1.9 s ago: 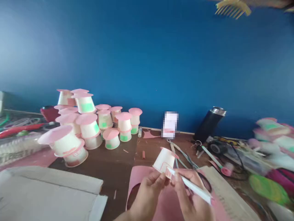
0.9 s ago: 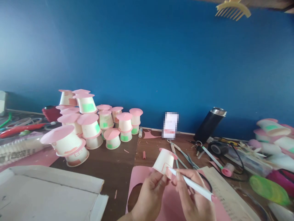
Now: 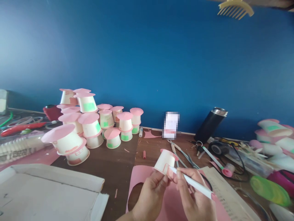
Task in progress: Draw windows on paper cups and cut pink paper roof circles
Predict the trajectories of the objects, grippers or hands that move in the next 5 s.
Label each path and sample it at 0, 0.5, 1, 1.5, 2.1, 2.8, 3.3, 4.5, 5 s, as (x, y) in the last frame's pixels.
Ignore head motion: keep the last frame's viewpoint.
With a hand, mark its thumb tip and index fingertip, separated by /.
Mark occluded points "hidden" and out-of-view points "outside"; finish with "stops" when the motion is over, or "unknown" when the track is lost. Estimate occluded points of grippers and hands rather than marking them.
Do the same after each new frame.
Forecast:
left hand: (173, 173)/(178, 183) (171, 173)/(176, 183) (170, 175)/(174, 187) (169, 176)/(175, 187) (171, 174)/(178, 187) (170, 173)/(177, 185) (171, 173)/(178, 187) (169, 172)/(172, 180) (171, 172)/(175, 175)
right hand: (179, 176)/(177, 172) (179, 177)/(176, 176) (177, 178)/(174, 179) (177, 178)/(174, 180) (181, 176)/(178, 174) (179, 177)/(176, 175) (179, 176)/(177, 173) (183, 175)/(181, 173) (183, 175)/(180, 175)

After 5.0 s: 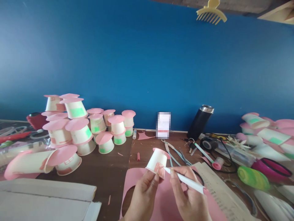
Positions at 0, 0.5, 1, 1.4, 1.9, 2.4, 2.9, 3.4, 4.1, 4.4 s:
left hand: (162, 172)/(167, 174) (165, 175)/(172, 176) (156, 171)/(164, 168) (157, 171)/(164, 172) (157, 172)/(164, 174) (160, 171)/(164, 180) (163, 173)/(167, 184) (163, 174)/(166, 189) (164, 174)/(171, 181) (164, 174)/(170, 178)
right hand: (174, 173)/(171, 173) (173, 174)/(171, 174) (173, 174)/(171, 174) (171, 178)/(168, 178) (172, 177)/(169, 174) (171, 177)/(168, 179) (171, 177)/(167, 174) (172, 176)/(169, 176) (172, 176)/(169, 173) (174, 174)/(171, 172)

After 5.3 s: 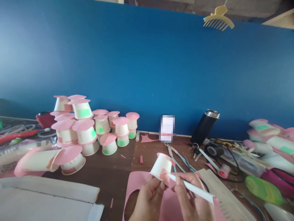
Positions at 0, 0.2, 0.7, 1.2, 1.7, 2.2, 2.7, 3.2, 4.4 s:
left hand: (168, 180)/(174, 182) (166, 180)/(172, 183) (160, 174)/(166, 170) (159, 173)/(164, 172) (159, 173)/(167, 172) (160, 173)/(167, 173) (160, 173)/(167, 171) (163, 177)/(172, 179) (161, 175)/(165, 173)
right hand: (178, 180)/(175, 178) (178, 180)/(174, 178) (180, 180)/(178, 178) (177, 181)/(175, 178) (177, 179)/(175, 178) (177, 179)/(175, 178) (178, 180)/(177, 179) (179, 179)/(177, 178) (183, 171)/(179, 168)

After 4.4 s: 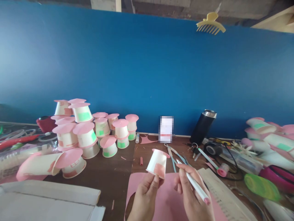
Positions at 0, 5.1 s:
paper cup house with wide pink roof and red drawings: (40, 165) (64, 146)
left hand: (160, 174)/(164, 173) (78, 149)/(60, 154)

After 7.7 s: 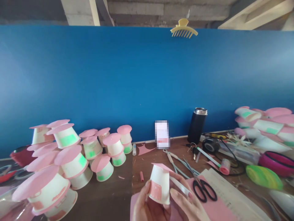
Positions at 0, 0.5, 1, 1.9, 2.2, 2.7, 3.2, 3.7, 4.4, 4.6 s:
white paper cup house with pink roof and pink door: (160, 183) (157, 176) (164, 178) (167, 181) (167, 181) (168, 181) stops
white marker with pink end: (180, 185) (204, 191) (201, 197) (204, 197) (204, 196) stops
left hand: (153, 180)/(159, 177) (148, 178)/(152, 178) (157, 187)/(160, 186) (162, 190)/(166, 193) (162, 190)/(166, 193) (163, 191)/(168, 192) (165, 191)/(169, 192) (166, 192)/(172, 190) (166, 192)/(172, 194) (165, 191)/(170, 194)
right hand: (175, 185)/(167, 175) (192, 183)/(186, 172) (186, 190)/(180, 177) (186, 189)/(183, 181) (186, 187)/(182, 180) stops

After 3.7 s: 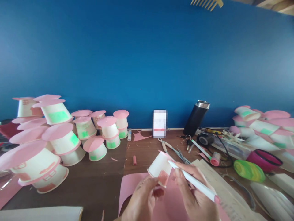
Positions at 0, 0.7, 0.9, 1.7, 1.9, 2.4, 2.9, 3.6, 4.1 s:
left hand: (158, 175)/(163, 175) (158, 176)/(163, 178) (157, 174)/(162, 177) (158, 175)/(163, 177) (159, 174)/(163, 177) (160, 176)/(165, 179) (159, 177)/(164, 187) (159, 177)/(164, 184) (160, 176)/(164, 184)
right hand: (179, 174)/(175, 166) (178, 174)/(175, 165) (179, 174)/(176, 165) (178, 173)/(175, 165) (177, 172)/(175, 164) (177, 172)/(175, 166) (176, 173)/(173, 168) (176, 174)/(173, 168) (175, 176)/(171, 171)

